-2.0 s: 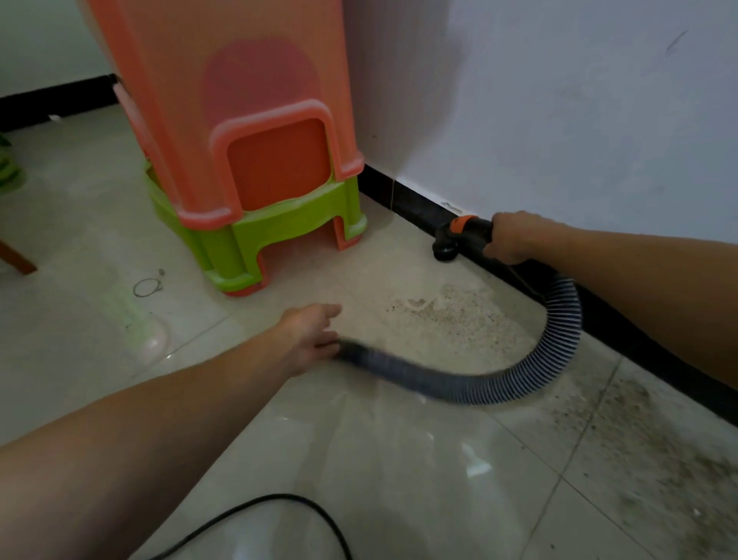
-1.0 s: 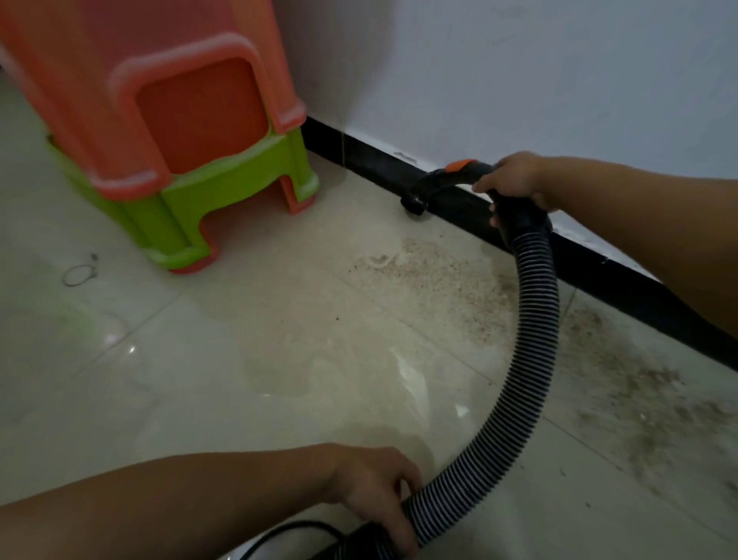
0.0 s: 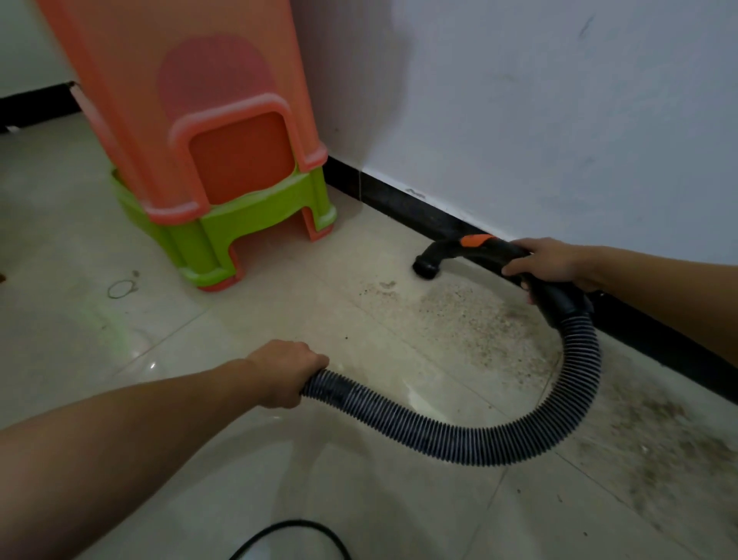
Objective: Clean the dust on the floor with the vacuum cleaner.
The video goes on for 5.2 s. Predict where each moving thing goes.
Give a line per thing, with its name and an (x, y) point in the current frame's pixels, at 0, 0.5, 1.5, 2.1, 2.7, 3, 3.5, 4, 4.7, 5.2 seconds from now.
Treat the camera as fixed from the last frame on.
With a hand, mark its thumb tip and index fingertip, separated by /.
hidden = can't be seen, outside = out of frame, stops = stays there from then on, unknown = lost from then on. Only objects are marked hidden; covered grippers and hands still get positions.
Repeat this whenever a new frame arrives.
black ribbed vacuum hose with handle and nozzle: (542, 428) (506, 434) (526, 474) (506, 431) (551, 434) (548, 422) (593, 429) (569, 428) (505, 390) (642, 458)
left hand: (302, 383)/(316, 372) (276, 376)/(291, 366) (242, 431)/(261, 408) (242, 418)/(257, 396) (270, 407)/(284, 384) (281, 391)/(293, 370) (296, 386)/(307, 366) (303, 388)/(317, 367) (276, 379)/(286, 360) (382, 387)/(394, 366)
right hand: (503, 273)/(500, 260) (451, 286)/(441, 268) (449, 325)/(423, 312) (454, 282)/(439, 263) (494, 283)/(474, 264) (509, 273)/(499, 257) (537, 285)/(519, 277) (520, 275)/(510, 263) (484, 265)/(476, 250) (583, 289)/(579, 255)

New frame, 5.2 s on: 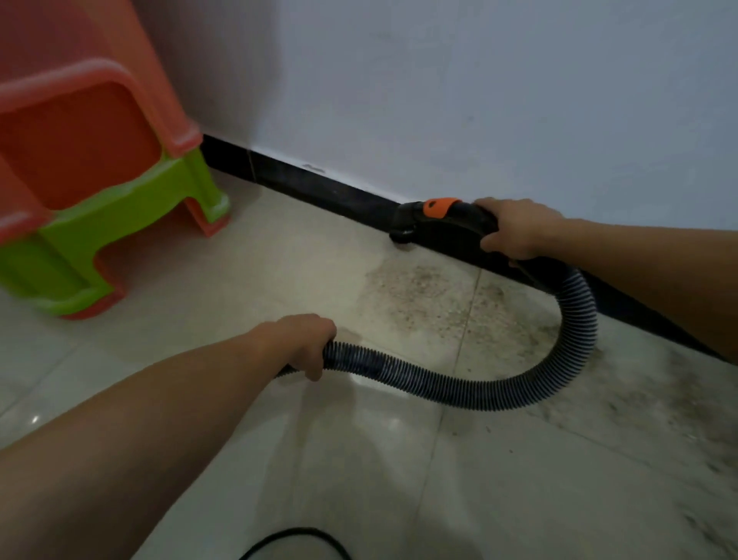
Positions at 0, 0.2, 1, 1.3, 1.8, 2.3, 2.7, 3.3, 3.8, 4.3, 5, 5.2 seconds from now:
black ribbed vacuum hose with handle and nozzle: (544, 379) (518, 373) (549, 426) (517, 425) (538, 456) (541, 413) (566, 445) (585, 434) (599, 458) (606, 436) (614, 497) (610, 514)
left hand: (314, 377)/(322, 353) (315, 365)/(321, 340) (279, 401)/(287, 373) (249, 424)/(262, 392) (247, 436)/(261, 397) (271, 415)/(279, 387) (281, 423)/(288, 387) (301, 417)/(310, 382) (308, 417)/(316, 383) (318, 410)/(327, 376) (295, 449)/(304, 413) (279, 459)/(287, 429)
right hand: (481, 241)/(474, 211) (455, 245)/(446, 208) (527, 282)/(523, 270) (488, 275)/(483, 261) (476, 300)/(457, 278) (511, 272)/(507, 258) (497, 292)/(477, 272) (535, 284)/(520, 271) (530, 301)/(507, 283) (563, 288)/(551, 273) (540, 324)/(513, 306) (518, 336)/(493, 319)

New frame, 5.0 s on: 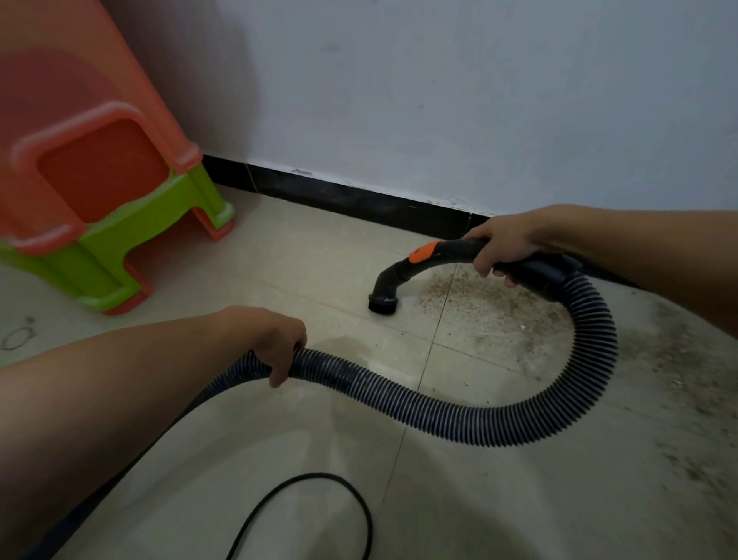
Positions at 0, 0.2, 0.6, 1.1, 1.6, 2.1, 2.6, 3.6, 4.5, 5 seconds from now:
black ribbed vacuum hose with handle and nozzle: (549, 412) (543, 426) (499, 410) (455, 405) (549, 368) (572, 363) (601, 376) (582, 385) (491, 383) (591, 410)
left hand: (273, 389)/(283, 364) (260, 397)/(269, 377) (237, 396)/(246, 374) (204, 387)/(215, 367) (300, 351)/(300, 332) (326, 354)/(326, 331) (342, 355)/(341, 334) (308, 348)/(313, 327) (255, 351)/(264, 327) (305, 357)/(314, 331)
right hand: (482, 273)/(462, 262) (461, 283)/(443, 274) (424, 276)/(407, 262) (387, 281)/(371, 264) (514, 246)/(517, 232) (513, 235)/(518, 217) (537, 238)/(546, 221) (537, 253)/(531, 244) (452, 253)/(448, 239) (527, 270)/(514, 260)

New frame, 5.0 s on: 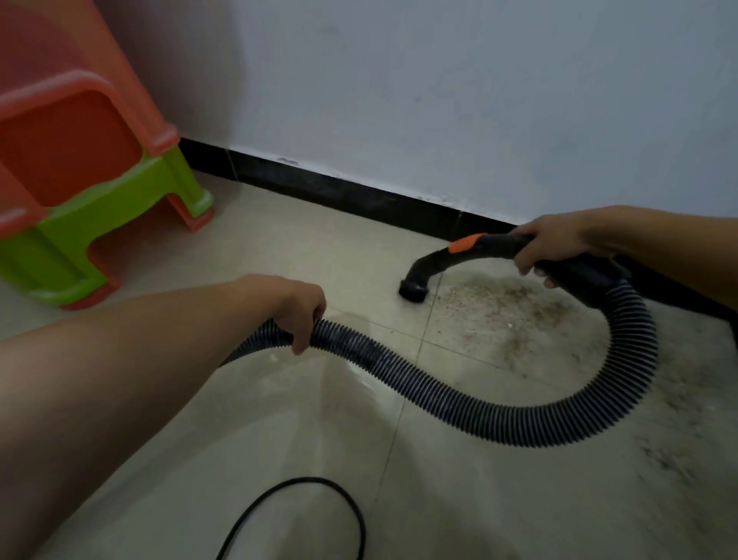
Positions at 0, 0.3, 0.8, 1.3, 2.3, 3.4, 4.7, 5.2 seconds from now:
black ribbed vacuum hose with handle and nozzle: (588, 410) (605, 452) (628, 505) outside outside (650, 509) (668, 469) (638, 450)
left hand: (298, 357)/(305, 329) (296, 393)/(301, 368) (304, 437)/(312, 409) (360, 436)/(374, 418) (359, 414)/(371, 393) (327, 382)/(341, 356) (360, 370)/(373, 341) (358, 362)/(366, 337)
right hand: (525, 270)/(510, 259) (532, 290)/(513, 275) (526, 324)/(500, 302) (628, 369)/(578, 329) (610, 354)/(583, 324) (572, 324)/(547, 302) (639, 297)/(629, 275) (621, 304)/(621, 289)

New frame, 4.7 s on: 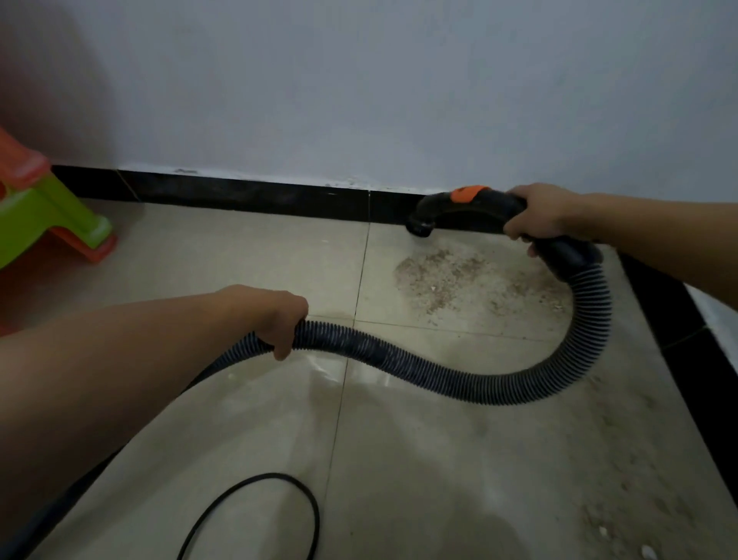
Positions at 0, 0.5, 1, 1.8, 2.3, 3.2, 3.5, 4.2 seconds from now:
black ribbed vacuum hose with handle and nozzle: (553, 375) (534, 367) (537, 349) (576, 376) (604, 375) (595, 398) (571, 406) (634, 437)
left hand: (283, 359)/(292, 329) (281, 354)/(286, 328) (277, 355)/(283, 328) (296, 352)/(303, 328) (313, 352)/(318, 328) (295, 353)/(305, 327) (278, 352)/(290, 327) (312, 360)/(326, 333)
right hand: (514, 235)/(505, 218) (508, 246)/(509, 233) (504, 232)/(499, 221) (532, 242)/(523, 229) (567, 247)/(562, 238) (547, 259)/(537, 247) (522, 261)/(509, 247) (568, 279)/(548, 267)

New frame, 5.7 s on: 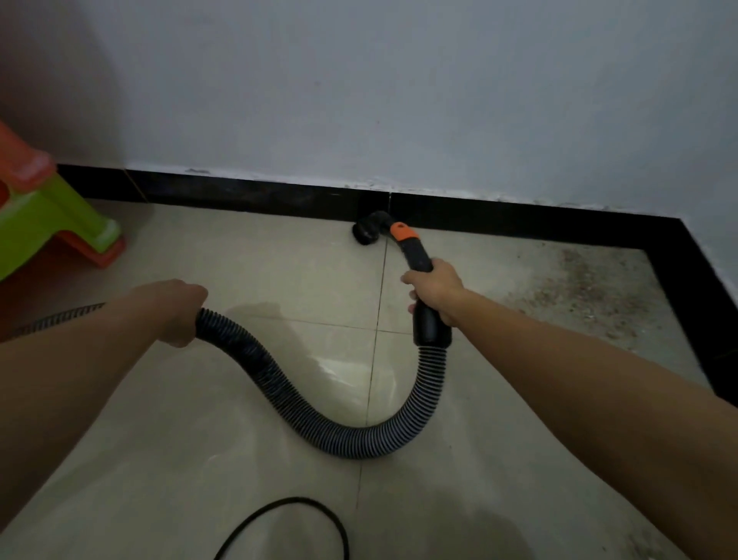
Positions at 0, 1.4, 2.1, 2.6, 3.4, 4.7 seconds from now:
black ribbed vacuum hose with handle and nozzle: (404, 427) (564, 402) (521, 424) (631, 434) (681, 492) (685, 529)
left hand: (185, 329)/(193, 314) (341, 302)/(354, 286) (321, 289)/(332, 279) (393, 317)/(407, 297) (402, 336)/(422, 320) (396, 343)/(414, 332)
right hand: (402, 280)/(413, 271) (633, 292)/(638, 300) (546, 291)/(554, 296) (664, 308)/(678, 319) (678, 330)/(682, 331) (669, 356)/(672, 351)

